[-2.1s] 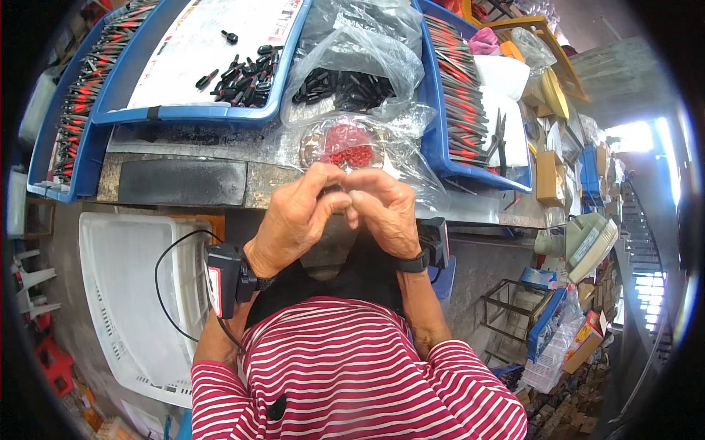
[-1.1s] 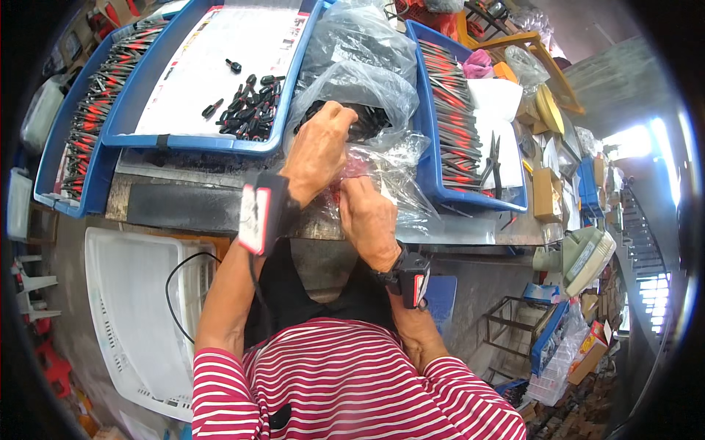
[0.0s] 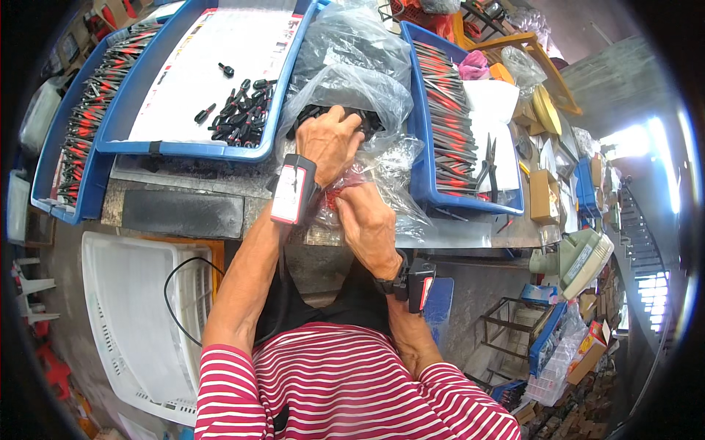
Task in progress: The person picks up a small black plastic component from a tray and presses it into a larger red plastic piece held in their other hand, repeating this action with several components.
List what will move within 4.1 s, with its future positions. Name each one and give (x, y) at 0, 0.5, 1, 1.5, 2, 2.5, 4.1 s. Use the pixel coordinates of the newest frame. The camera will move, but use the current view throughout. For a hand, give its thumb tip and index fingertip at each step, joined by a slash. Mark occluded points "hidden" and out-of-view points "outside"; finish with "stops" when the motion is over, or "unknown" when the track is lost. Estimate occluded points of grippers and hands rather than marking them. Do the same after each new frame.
small black plastic component: hidden (321, 133) (340, 204) (338, 208) (337, 212) (336, 209) (320, 234)
left hand: (360, 137)/(356, 126) (328, 139)/(327, 126) (340, 215)/(337, 198) (339, 218)/(338, 202) (337, 225)/(340, 201) (336, 218)/(340, 197) (324, 240)/(317, 222)
right hand: (343, 199)/(345, 195) (356, 196)/(359, 197) (354, 196)/(351, 195) (351, 204)/(348, 200) (348, 212)/(349, 205) (344, 221)/(345, 200) (343, 231)/(341, 222)

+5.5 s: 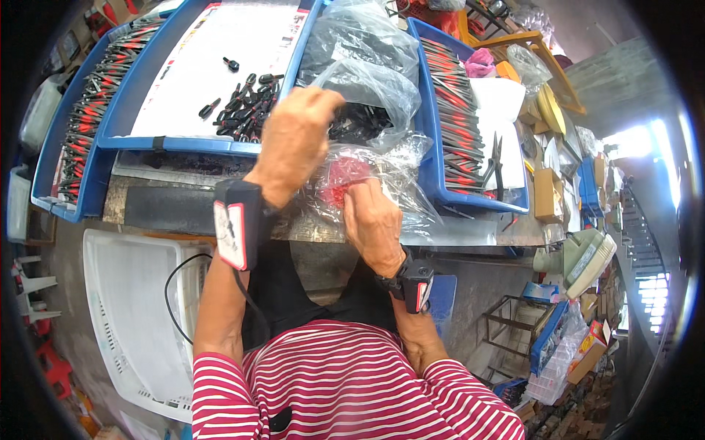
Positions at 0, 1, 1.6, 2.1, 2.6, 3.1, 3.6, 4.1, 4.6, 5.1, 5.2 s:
small black plastic component: hidden (345, 170) (346, 206) (346, 209) (343, 208) (344, 201) (338, 216) (329, 232) (333, 236) (249, 106) (245, 99)
left hand: (322, 113)/(334, 99) (338, 179)/(346, 151) (344, 216)/(344, 207) (343, 220)/(351, 198) (346, 218)/(349, 198) (344, 211)/(346, 193) (338, 223)/(344, 209) (328, 239)/(329, 224) (337, 243)/(338, 228) (257, 109)/(254, 95) (250, 105)/(248, 92)
right hand: (350, 197)/(355, 195) (363, 192)/(366, 190) (359, 203)/(362, 194) (356, 207)/(359, 199) (353, 212)/(356, 201) (353, 211)/(355, 198) (360, 217)/(360, 208) (353, 232)/(353, 223) (345, 238)/(342, 228) (359, 197)/(357, 191) (355, 197)/(354, 190)

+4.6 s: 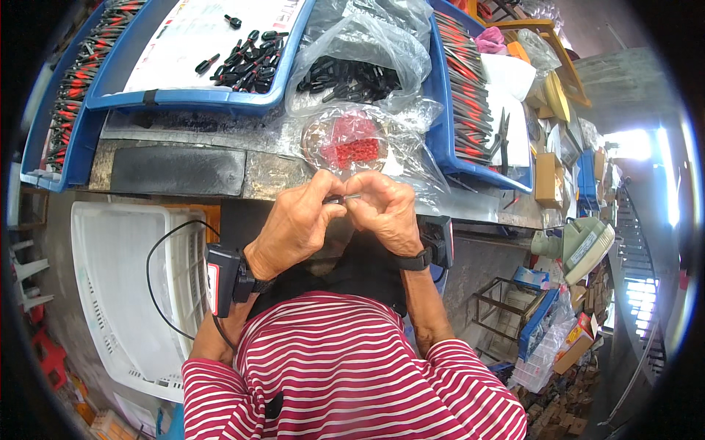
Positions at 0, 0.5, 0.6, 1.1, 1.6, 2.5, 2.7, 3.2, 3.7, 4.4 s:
small black plastic component: (335, 199) (254, 56) (249, 51) hidden hidden hidden hidden hidden hidden hidden
left hand: (339, 206)/(341, 190) (262, 59)/(260, 45) (254, 57)/(253, 43) (333, 80)/(349, 71) (330, 94)/(337, 83) (351, 172)/(347, 164) (350, 176)/(352, 157) (346, 179)/(354, 154) (343, 181)/(351, 156) (338, 168)/(348, 151)
right hand: (347, 201)/(345, 191) (364, 160)/(362, 153) (359, 160)/(358, 153) (355, 158)/(360, 157) (361, 160)/(365, 156) (372, 158)/(369, 156) (372, 161)/(367, 157) (363, 168)/(362, 159) (356, 172)/(361, 166) (359, 173)/(363, 166)

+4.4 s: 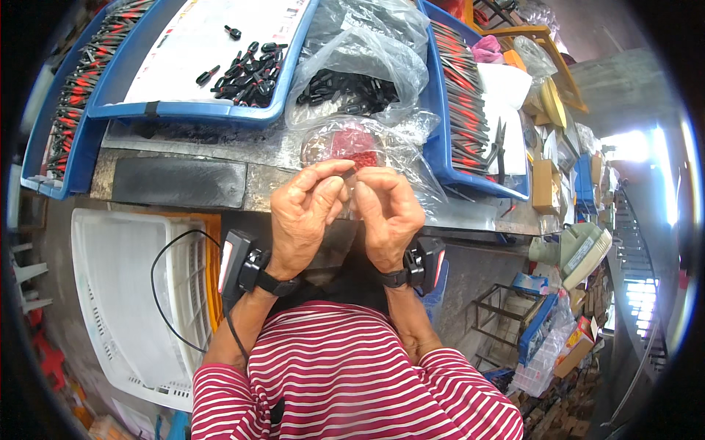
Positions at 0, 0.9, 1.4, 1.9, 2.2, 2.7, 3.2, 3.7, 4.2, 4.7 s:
small black plastic component: (347, 175) (327, 205) (337, 198) (249, 69) hidden hidden hidden hidden hidden hidden
left hand: (338, 181)/(347, 164) (330, 209)/(328, 194) (339, 204)/(343, 185) (248, 74)/(248, 62) (303, 75)/(316, 60) (349, 109)/(361, 104) (343, 108)/(352, 101) (347, 88)/(355, 73) (345, 169)/(345, 161) (346, 181)/(355, 162)
right hand: (359, 186)/(362, 179) (349, 206)/(348, 197) (351, 200)/(346, 188) (357, 179)/(359, 172) (358, 177)/(361, 172) (361, 175)/(363, 169) (361, 176)/(362, 168) (366, 173)/(369, 168) (384, 160)/(378, 155) (377, 164)/(376, 160)

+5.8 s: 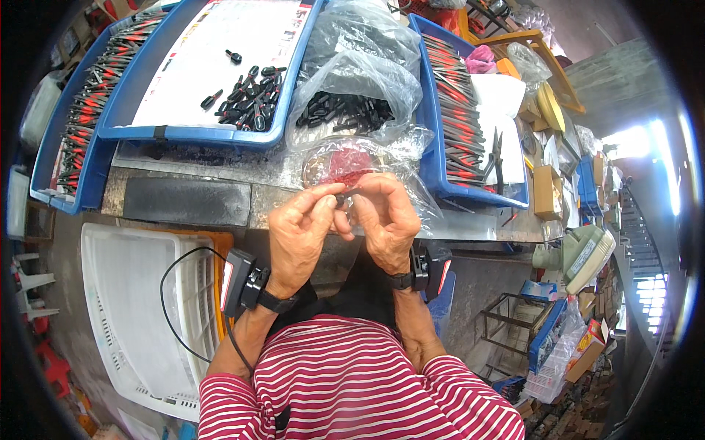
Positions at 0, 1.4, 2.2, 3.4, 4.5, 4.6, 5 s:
small black plastic component: (344, 196) (352, 202) (337, 212) (336, 223) hidden hidden hidden
left hand: (334, 200)/(344, 188) (346, 213)/(349, 189) (329, 222)/(338, 204) (339, 226)/(338, 214) (275, 86)/(284, 69) (290, 86)/(301, 70) (344, 118)/(347, 115)
right hand: (358, 198)/(362, 189) (360, 206)/(365, 200) (357, 211)/(357, 202) (349, 224)/(346, 213) (357, 191)/(358, 187) (354, 191)/(356, 187) (358, 188)/(362, 186)

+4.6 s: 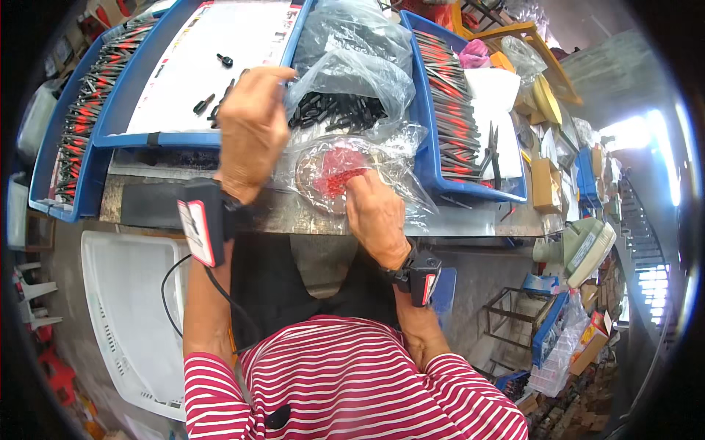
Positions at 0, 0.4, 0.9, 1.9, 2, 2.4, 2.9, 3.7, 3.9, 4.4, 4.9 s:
small black plastic component: hidden hidden hidden (336, 190) (338, 192) (341, 197) (343, 201) (342, 191) (336, 194) (329, 211) (325, 216)
left hand: (282, 87)/(293, 71) (339, 117)/(341, 113) (338, 116)/(335, 108) (339, 192)/(331, 185) (340, 198)/(332, 191) (340, 205)/(340, 196) (340, 209)/(343, 195) (337, 201)/(343, 188) (331, 200)/(339, 190) (331, 217)/(337, 206) (325, 225)/(331, 207)
right hand: (351, 190)/(352, 186) (355, 187)/(358, 185) (360, 191)/(361, 184) (361, 188)/(359, 184) (362, 188)/(359, 184) (355, 196)/(356, 189) (352, 203)/(357, 194) (343, 221)/(349, 191) (352, 226)/(347, 198) (357, 212)/(354, 204) (353, 216)/(350, 209)

